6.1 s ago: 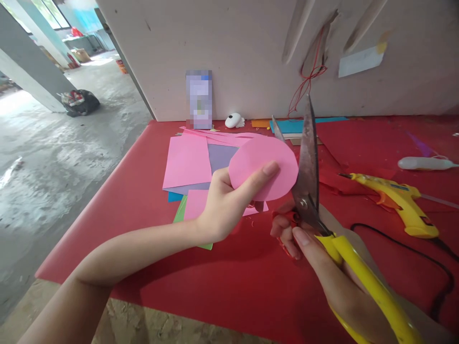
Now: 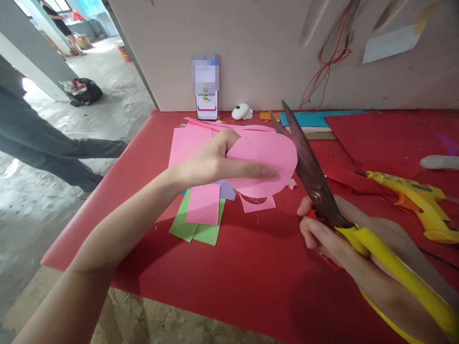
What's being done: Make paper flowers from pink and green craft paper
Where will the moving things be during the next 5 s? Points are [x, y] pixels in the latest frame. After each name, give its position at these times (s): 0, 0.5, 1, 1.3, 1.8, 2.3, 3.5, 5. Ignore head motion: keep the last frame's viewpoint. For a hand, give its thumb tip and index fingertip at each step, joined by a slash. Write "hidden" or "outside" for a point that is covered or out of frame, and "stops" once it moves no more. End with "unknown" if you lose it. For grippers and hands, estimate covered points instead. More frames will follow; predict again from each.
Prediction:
pink paper circle: hidden hidden [257, 187] [288, 230] [319, 185] [293, 150] [326, 215] [198, 169]
scissors with yellow and red handles: [341, 226] [336, 226] [340, 204] [337, 195] [389, 171] [327, 180] [319, 200] [319, 200]
right hand: [310, 216]/[299, 223] [307, 220]/[302, 222] [303, 208]/[301, 205] [295, 215]/[299, 206] [334, 182]/[338, 171] [310, 179]/[324, 185] unknown

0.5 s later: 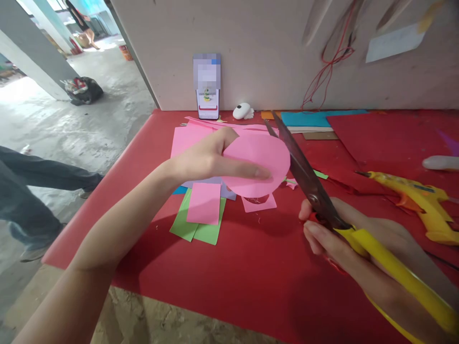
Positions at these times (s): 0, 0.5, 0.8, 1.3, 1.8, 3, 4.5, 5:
pink paper circle: hidden [260, 186] [291, 231] [324, 185] [297, 150] [331, 216] [198, 169] [196, 172]
scissors with yellow and red handles: [339, 226] [343, 204] [340, 196] [394, 171] [329, 180] [320, 200] stops
right hand: [309, 221]/[304, 222] [305, 208]/[303, 205] [297, 215]/[301, 206] [337, 182]/[341, 171] [311, 179]/[325, 185] unknown

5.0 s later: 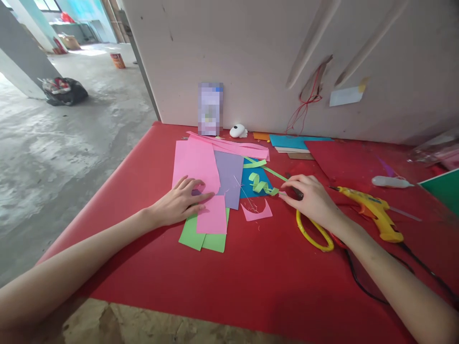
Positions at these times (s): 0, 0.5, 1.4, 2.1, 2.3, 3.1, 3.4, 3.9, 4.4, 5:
curled green paper stem with pink blossom: [263, 185] [261, 186] [211, 171] [205, 174] [205, 174] [207, 173] stops
left hand: [204, 206]/[214, 195] [197, 193]/[200, 193] [183, 185]/[196, 178] [196, 192]/[208, 192] [199, 195]/[209, 194] [203, 180]/[204, 178] [208, 177]/[205, 177] [211, 180]/[210, 180] stops
right hand: [277, 192]/[283, 190] [273, 188]/[279, 186] [217, 160]/[219, 157] [207, 163]/[213, 163] [206, 162]/[213, 161] [204, 167]/[213, 165] [204, 168]/[212, 165] [213, 150]/[218, 159] [210, 190]/[217, 187] [212, 188]/[217, 183]

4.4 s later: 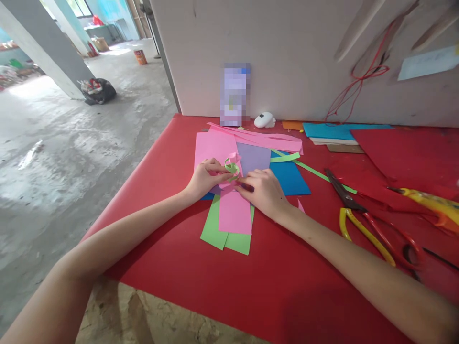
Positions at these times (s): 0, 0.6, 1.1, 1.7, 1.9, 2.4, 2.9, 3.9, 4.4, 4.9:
curled green paper stem with pink blossom: [232, 166] [233, 167] [234, 160] [238, 158] [238, 159] [237, 159] [238, 159] [233, 152] [233, 154] [237, 158]
left hand: [233, 175]/[233, 175] [234, 176]/[234, 175] [237, 169]/[235, 170] [240, 167]/[239, 167] [240, 167]/[240, 167] [240, 167]/[239, 166] [240, 167]/[240, 166] [236, 159]/[232, 160] [239, 162]/[235, 161] [240, 167]/[241, 161]
right hand: [233, 186]/[239, 183] [234, 184]/[240, 179] [237, 180]/[243, 174] [239, 178]/[245, 171] [239, 178]/[245, 171] [239, 178]/[245, 171] [238, 178]/[244, 172] [239, 178]/[244, 172] [240, 174]/[246, 169] [234, 171]/[241, 169]

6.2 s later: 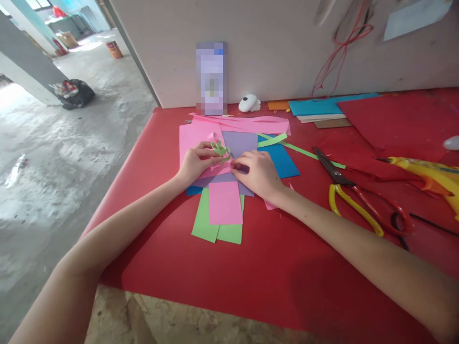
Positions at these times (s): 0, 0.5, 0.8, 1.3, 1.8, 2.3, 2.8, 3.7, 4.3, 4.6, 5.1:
pink paper circle: [219, 166] [219, 166] [219, 166] [219, 166] [219, 166] [218, 167] [218, 166] [260, 140] [296, 161] [292, 172] [288, 180]
curled green paper stem with pink blossom: [220, 149] [218, 157] [218, 157] [216, 156] [213, 153] [207, 145] [209, 145] [217, 146] [225, 144] stops
left hand: [223, 159]/[224, 156] [223, 165]/[222, 161] [222, 166]/[221, 162] [224, 165]/[223, 163] [220, 161]/[218, 159] [214, 153]/[211, 154] [216, 152]/[213, 155] [208, 143]/[205, 141] [298, 187]/[311, 145] [296, 193]/[311, 176] [294, 185]/[305, 200]
right hand: [226, 168]/[233, 165] [229, 171]/[233, 169] [226, 153]/[230, 153] [221, 149]/[221, 148] [223, 148]/[225, 146] [219, 156]/[220, 149] [222, 156]/[226, 147] [257, 138]/[260, 139] [300, 173]/[293, 170] [308, 169]/[317, 157] [298, 174]/[294, 181]

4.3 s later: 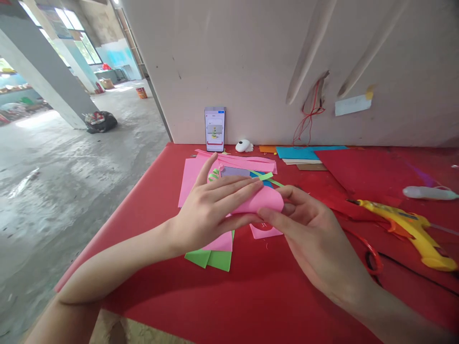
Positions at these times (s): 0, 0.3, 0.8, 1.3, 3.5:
pink paper circle: [261, 200] [257, 207] [256, 212] [255, 199] [250, 270]
left hand: [263, 217]/[269, 190] [260, 221]/[270, 210] [259, 216]/[269, 228] [254, 202]/[261, 193] [236, 282]/[226, 278]
right hand: [257, 208]/[259, 205] [262, 206]/[268, 199] [256, 208]/[260, 213] [265, 187]/[261, 186] unknown

